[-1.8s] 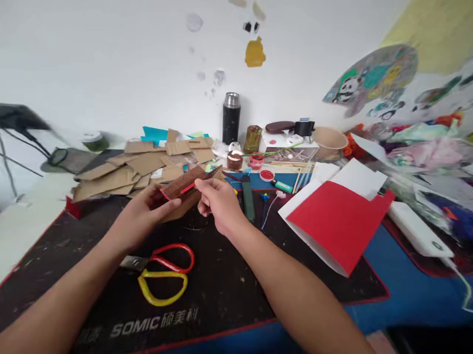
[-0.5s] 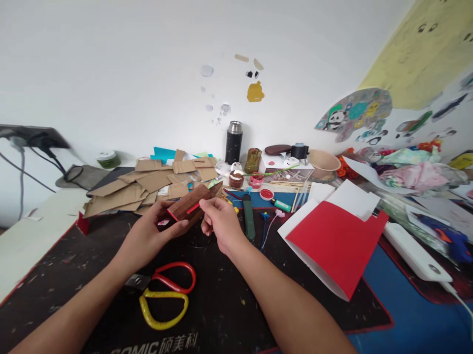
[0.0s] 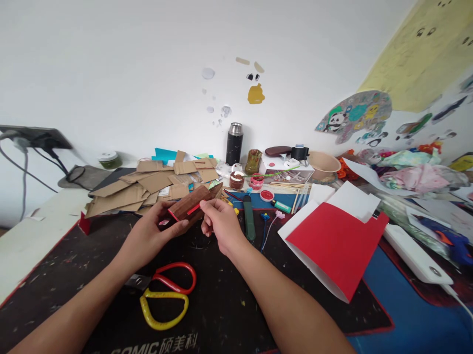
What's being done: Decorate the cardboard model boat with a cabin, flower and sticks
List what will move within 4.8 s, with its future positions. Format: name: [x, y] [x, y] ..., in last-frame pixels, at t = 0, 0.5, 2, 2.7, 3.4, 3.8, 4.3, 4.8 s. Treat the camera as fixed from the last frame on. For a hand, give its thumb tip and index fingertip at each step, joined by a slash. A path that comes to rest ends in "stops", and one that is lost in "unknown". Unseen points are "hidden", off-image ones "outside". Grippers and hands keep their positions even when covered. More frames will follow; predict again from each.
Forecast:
brown cardboard model boat: [191, 205] [186, 199] [179, 198] stops
small red paper strip: [194, 208] [193, 207] [173, 203] [191, 225] [215, 226] [212, 226] [194, 186] [197, 182]
yellow hot glue gun: [236, 210] [236, 210] [236, 210] [236, 210] [229, 211] [229, 208] [221, 196] [222, 191]
left hand: [190, 219]/[182, 206] [181, 211]/[172, 198] [169, 201]/[161, 207] [190, 217]/[185, 224] [223, 232]/[214, 237] [213, 224]/[204, 228] [195, 179]/[185, 187] [207, 178]/[198, 182]
right hand: [196, 199]/[205, 210] [196, 198]/[206, 208] [181, 217]/[183, 225] [220, 217]/[225, 227] [224, 205]/[219, 226] [222, 204]/[220, 225] [211, 197]/[214, 213] [212, 197]/[211, 215]

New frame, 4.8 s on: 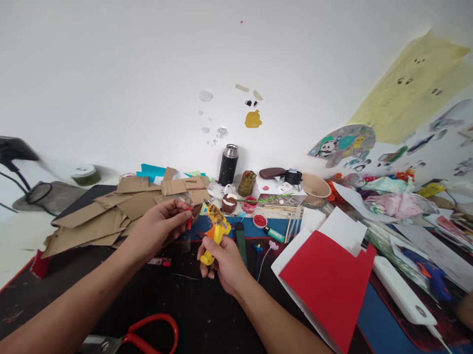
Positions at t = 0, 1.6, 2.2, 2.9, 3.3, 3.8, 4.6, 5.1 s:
small red paper strip: [188, 216] [44, 208] [165, 222] [172, 226] [177, 230] [183, 252] [134, 256] [151, 235]
yellow hot glue gun: [216, 231] [216, 238] [217, 236] [214, 232] [214, 235] [208, 238] stops
left hand: [199, 213]/[188, 214] [64, 212]/[62, 209] [171, 218]/[166, 220] [178, 220]/[169, 224] [178, 223]/[175, 227] [188, 241]/[182, 245] [141, 244]/[134, 248] [155, 226]/[148, 228]
right hand: [203, 235]/[201, 251] [203, 242]/[201, 260] [206, 239]/[200, 251] [204, 230]/[195, 244] [205, 235]/[193, 248] [200, 241]/[187, 258] [200, 243]/[187, 261] [200, 242]/[185, 257]

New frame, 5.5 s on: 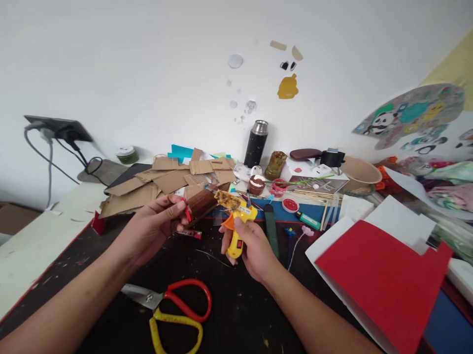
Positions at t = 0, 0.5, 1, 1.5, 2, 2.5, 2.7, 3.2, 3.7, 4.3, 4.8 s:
small red paper strip: [187, 211] [191, 214] [190, 213] [189, 213] [183, 210] [186, 210] [186, 210] [182, 204] [180, 205] [178, 203] [176, 202]
yellow hot glue gun: [239, 215] [231, 225] [232, 221] [233, 220] [237, 216] [241, 216] [240, 216] [240, 216] [239, 214] [230, 201] [236, 205]
left hand: [189, 206]/[184, 208] [192, 210]/[186, 211] [191, 211]/[185, 210] [190, 209]/[183, 208] [184, 204]/[175, 206] [197, 214]/[194, 211] [199, 214]/[193, 209] [193, 207]/[188, 206] [190, 207]/[188, 207] [181, 204]/[185, 206] [179, 203]/[180, 207]
right hand: [236, 215]/[219, 234] [221, 230]/[209, 245] [224, 225]/[207, 237] [224, 223]/[209, 238] [230, 216]/[216, 227] [234, 212]/[219, 222] [235, 213]/[218, 224] [241, 211]/[219, 226] [234, 209]/[220, 222] [230, 196]/[217, 207] [228, 200]/[218, 217]

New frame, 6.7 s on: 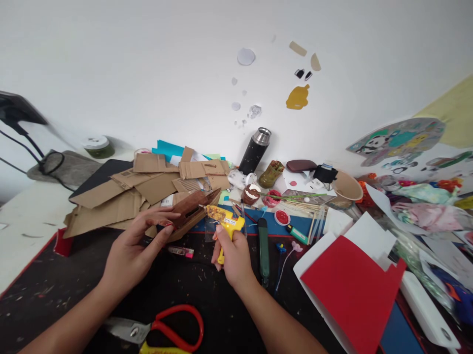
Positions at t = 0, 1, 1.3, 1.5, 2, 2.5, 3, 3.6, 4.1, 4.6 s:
yellow hot glue gun: [226, 224] [223, 227] [221, 228] [219, 229] [217, 229] [216, 230] [215, 231] [214, 232] [219, 233] [228, 236]
right hand: [215, 220]/[213, 241] [211, 222]/[210, 242] [209, 224]/[209, 244] [207, 226]/[208, 246] [204, 227]/[205, 248] [203, 228]/[205, 250] [201, 230]/[203, 251] [199, 232]/[203, 256] [204, 231]/[203, 252] [218, 227]/[206, 239]

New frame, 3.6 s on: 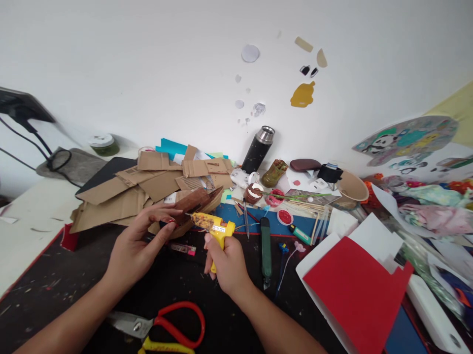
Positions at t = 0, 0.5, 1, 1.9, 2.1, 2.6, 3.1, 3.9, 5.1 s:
small red paper strip: [171, 220] [171, 220] [171, 222] [171, 221] [173, 227] [190, 265] [196, 273] [209, 254] [200, 216]
yellow hot glue gun: [217, 230] [222, 231] [231, 228] [229, 276] [218, 286] stops
left hand: [174, 222]/[175, 223] [173, 222]/[175, 223] [173, 223]/[174, 225] [176, 225]/[178, 221] [174, 226]/[172, 223] [196, 259]/[186, 257] [206, 271]/[196, 271] [196, 220]/[193, 204] [183, 208]/[182, 202]
right hand: [201, 230]/[205, 254] [206, 230]/[205, 250] [220, 225]/[208, 238] [221, 277]/[215, 285] [223, 287]/[228, 301] [205, 266]/[208, 272] [195, 275]/[201, 280] [203, 256]/[214, 259] [194, 215]/[203, 223]

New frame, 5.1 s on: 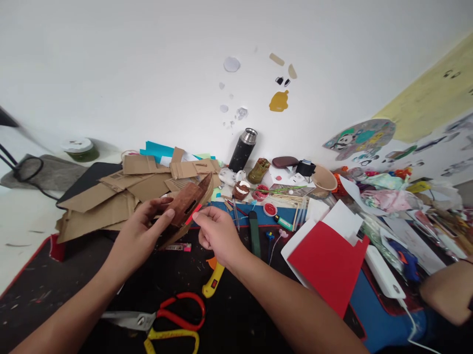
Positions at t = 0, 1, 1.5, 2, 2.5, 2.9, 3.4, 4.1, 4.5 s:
brown cardboard model boat: [182, 208] [187, 207] [188, 208] [188, 208] [189, 208] [190, 208] [190, 208] [186, 217] [185, 221]
left hand: [177, 207]/[174, 203] [181, 213]/[176, 206] [182, 215]/[176, 207] [184, 216]/[177, 208] [186, 217]/[178, 211] [186, 218]/[178, 211] [185, 217]/[178, 211] [171, 203]/[177, 209] [173, 206]/[179, 212]
right hand: [189, 212]/[197, 219] [192, 211]/[201, 219] [193, 211]/[201, 218] [192, 212]/[201, 219] [192, 211]/[202, 219] [192, 212]/[202, 220] [193, 213]/[202, 221] [211, 207]/[213, 215] [205, 210]/[208, 213]

